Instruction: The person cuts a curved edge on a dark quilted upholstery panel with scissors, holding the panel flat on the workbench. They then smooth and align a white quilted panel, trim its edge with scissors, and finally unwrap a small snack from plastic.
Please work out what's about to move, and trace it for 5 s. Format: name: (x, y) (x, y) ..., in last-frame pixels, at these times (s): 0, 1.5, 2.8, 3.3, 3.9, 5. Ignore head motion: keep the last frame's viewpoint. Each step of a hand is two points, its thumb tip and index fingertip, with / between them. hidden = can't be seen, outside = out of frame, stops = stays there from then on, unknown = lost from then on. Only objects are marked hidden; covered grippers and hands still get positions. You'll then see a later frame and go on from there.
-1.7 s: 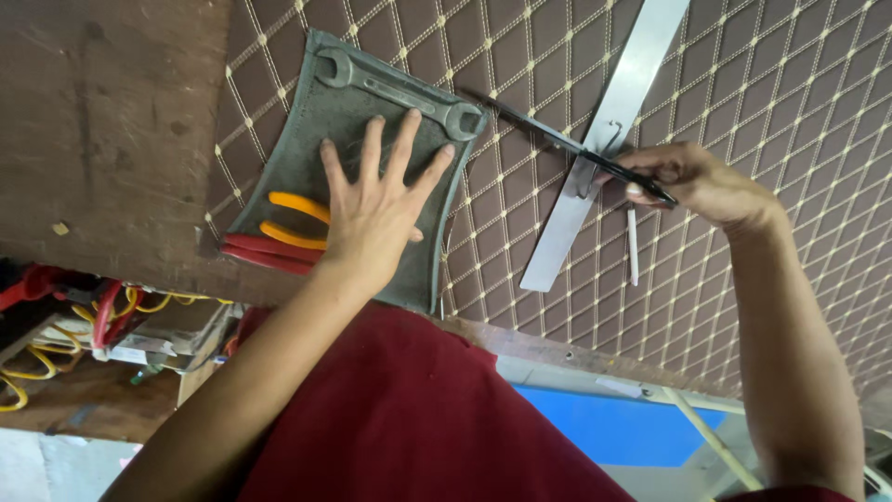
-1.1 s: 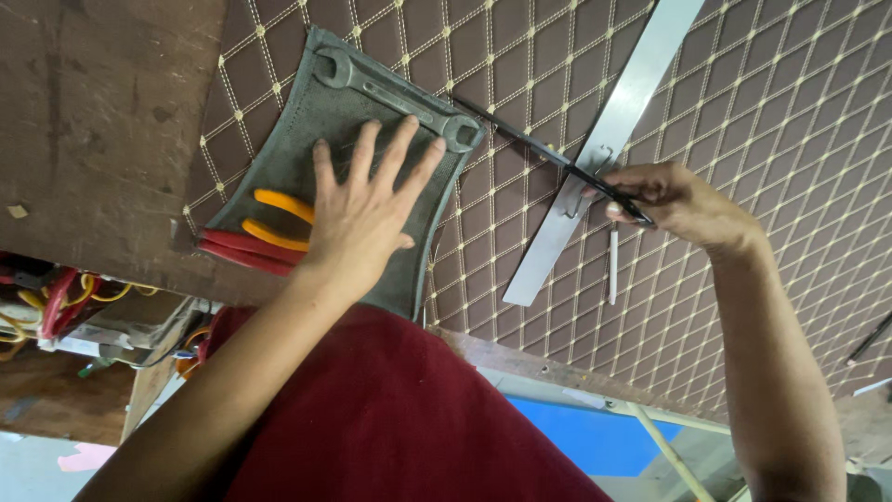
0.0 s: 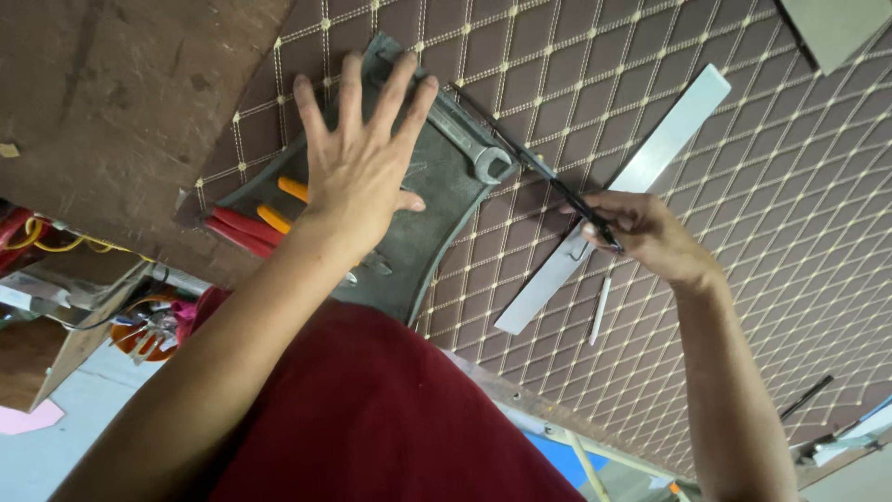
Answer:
black tailor scissors: (546, 176) (465, 114) (486, 167) (417, 197) (369, 234) (129, 304)
left hand: (416, 209)/(429, 79) (401, 212)/(389, 73) (166, 83)/(161, 40) (200, 130)/(206, 111) (185, 207)/(187, 185) (182, 218)/(185, 220)
right hand: (591, 235)/(572, 208) (511, 175)/(498, 155) (480, 260)/(462, 234) (385, 261)/(385, 249) (339, 308)/(340, 303) (60, 378)/(78, 345)

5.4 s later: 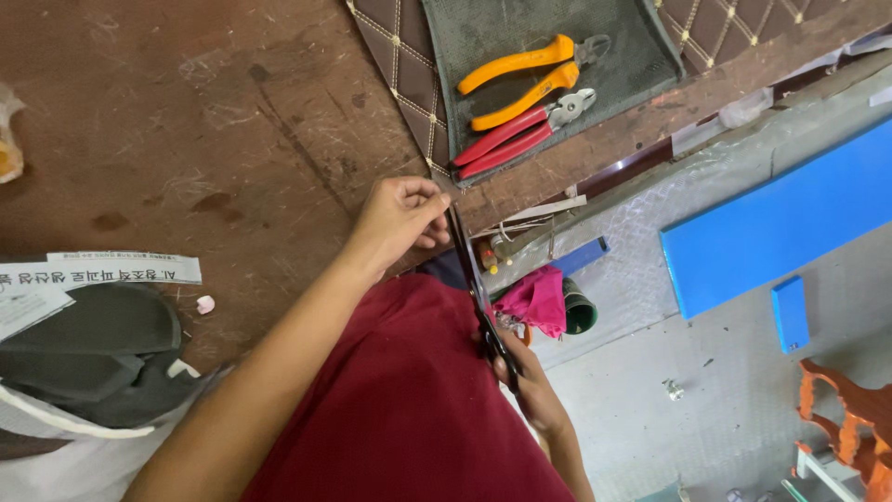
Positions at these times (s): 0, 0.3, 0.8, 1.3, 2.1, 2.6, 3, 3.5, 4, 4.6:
black tailor scissors: (477, 296) (466, 275) (453, 260) (454, 248) (452, 202) (457, 181) (456, 162) (459, 128) (455, 101) (451, 70)
triangular brown quilted offcut: (407, 70) (412, 82) (409, 76) (413, 73) (393, 31) (388, 19) (384, 24) (385, 30) (385, 33) (390, 58)
left hand: (447, 197)/(446, 206) (442, 198)/(442, 208) (437, 192)/(436, 202) (439, 195)/(438, 202) (434, 198)/(433, 204) (433, 205)/(434, 210) (432, 206)/(433, 211) (434, 207)/(434, 213) (433, 215)/(434, 219) (435, 222)/(435, 225)
right hand: (493, 361)/(477, 337) (474, 346)/(468, 318) (452, 325)/(442, 305) (449, 311)/(443, 294) (454, 278)/(447, 265) (463, 262)/(455, 247) (464, 248)/(454, 232) (473, 224)/(460, 210) (474, 206)/(461, 195) (476, 180)/(463, 171)

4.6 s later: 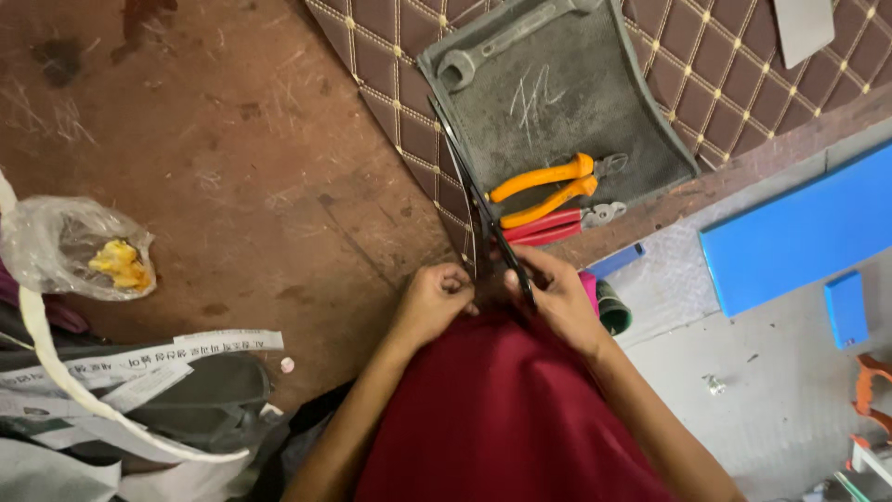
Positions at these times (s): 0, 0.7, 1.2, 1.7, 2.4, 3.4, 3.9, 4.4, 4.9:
black tailor scissors: (481, 206) (470, 176) (473, 171) (489, 260) (697, 249) outside outside stops
orange-handled cutters: (557, 188) (557, 188) (557, 188) (557, 188) (557, 188) (544, 163) (536, 149) (303, 83) (312, 127)
red-handled pliers: (560, 226) (560, 226) (560, 226) (560, 226) (560, 226) (560, 226) (560, 226) (540, 215) (653, 64)
triangular brown quilted offcut: (426, 156) (423, 155) (424, 151) (371, 273) (379, 352) stops
left hand: (471, 290)/(471, 293) (472, 295)/(472, 298) (471, 293)/(471, 295) (321, 363)/(306, 362) (459, 243)/(458, 214) (557, 211)/(553, 158) (555, 184)/(559, 134) (351, 115)/(288, 78) (470, 177)/(454, 154)
right hand: (505, 277)/(494, 257) (500, 251)/(492, 231) (504, 248)/(494, 226) (515, 312)/(505, 290) (661, 274)/(646, 268) outside (636, 121)/(647, 84) (570, 232)/(550, 177) (679, 98)/(700, 75)

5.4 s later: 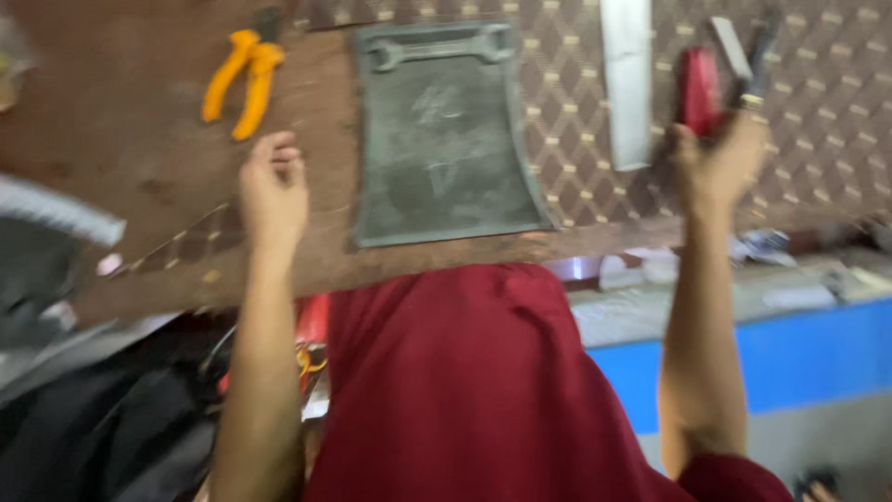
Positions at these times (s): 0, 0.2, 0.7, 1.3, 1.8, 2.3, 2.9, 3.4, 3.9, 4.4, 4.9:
black tailor scissors: (754, 92) (754, 92) (754, 92) (745, 114) (727, 154) (364, 341) (331, 316) (333, 308) (339, 293) (340, 291) (341, 271)
red-handled pliers: (700, 98) (698, 100) (436, 199) (434, 206) stops
thin white-backed trim strip: hidden hidden hidden hidden (366, 197) (372, 205) (368, 207) (367, 210) (366, 215) (362, 226) (355, 226)
left hand: (296, 161)/(292, 138) (266, 173)/(257, 149) (298, 159)/(298, 130) (289, 226)/(279, 205) (358, 250)/(359, 243) (355, 257)/(361, 258) (357, 256)/(357, 260) (354, 258)/(353, 261) (353, 260)/(349, 263) (352, 265)/(348, 267) (346, 268)/(342, 270)
right hand: (674, 130)/(721, 116) (679, 132)/(716, 118) (457, 214)/(446, 176) (690, 184)/(713, 170) (718, 169)/(724, 168) (390, 412)/(382, 393) (330, 374)/(336, 346) (327, 357)/(332, 336) (329, 347)/(335, 326) (335, 334)/(340, 316) (336, 326)/(340, 310)

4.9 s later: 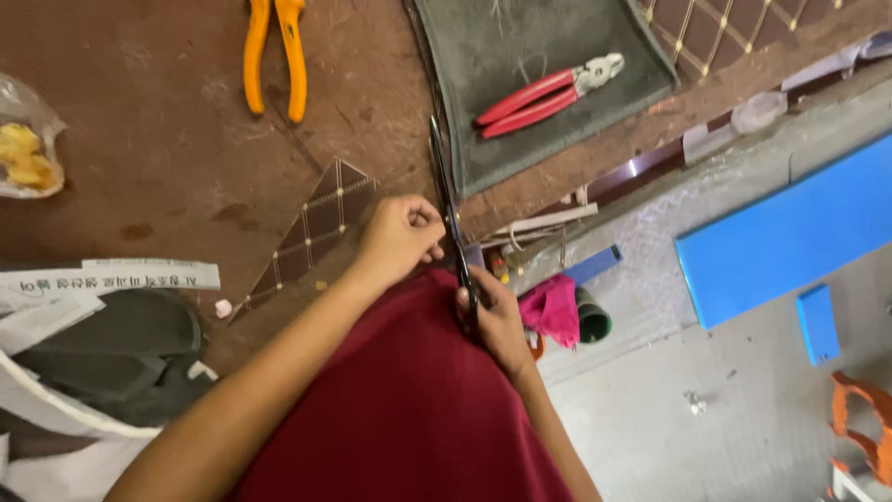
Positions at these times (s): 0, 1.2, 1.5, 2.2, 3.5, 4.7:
black tailor scissors: (453, 223) (720, 209) (716, 142) (682, 167) (682, 138) (794, 8)
thin white-backed trim strip: (436, 174) (403, 205) (392, 214) stops
left hand: (444, 225)/(440, 229) (459, 187)/(472, 160) (605, 115)/(644, 83) (611, 102)/(653, 78) (610, 100)/(650, 73) (644, 73)/(666, 36)
right hand: (459, 289)/(453, 273) (695, 272)/(666, 251) (722, 212)/(698, 194) (736, 227)/(703, 209) (727, 209)/(708, 180) (825, 96)/(790, 89)

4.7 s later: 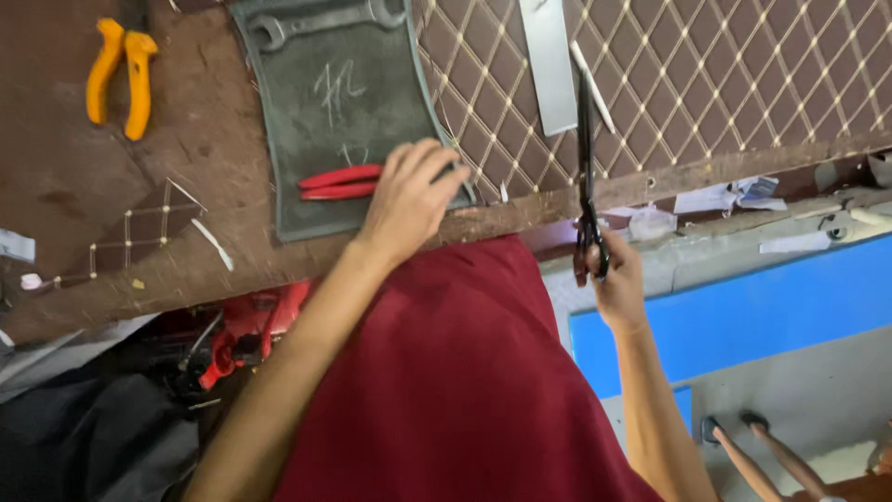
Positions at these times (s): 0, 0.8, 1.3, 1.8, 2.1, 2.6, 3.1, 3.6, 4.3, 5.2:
black tailor scissors: (585, 174) (534, 236) (501, 274) (502, 267) (498, 259) (502, 254) (510, 260) (512, 259) (510, 261) (605, 227)
red-handled pliers: (351, 181) (326, 189) (315, 202) (332, 200) stops
gray curved template panel: (348, 114) (339, 114) (326, 131) stops
left hand: (448, 191)/(464, 170) (446, 195)/(451, 141) (436, 200)/(440, 145) (438, 203)/(441, 146) (422, 210)/(453, 188) (421, 212)/(453, 189) (417, 208)/(452, 192) (417, 210)/(454, 194) (416, 211)/(455, 193) (427, 222)/(471, 205)
right hand: (592, 246)/(578, 232) (543, 301)/(538, 274) (524, 340)/(509, 323) (513, 324)/(507, 301) (508, 329)/(517, 298) (515, 318)/(524, 290) (518, 324)/(533, 291) (527, 324)/(533, 293) (519, 326)/(533, 293) (576, 286)/(588, 266)

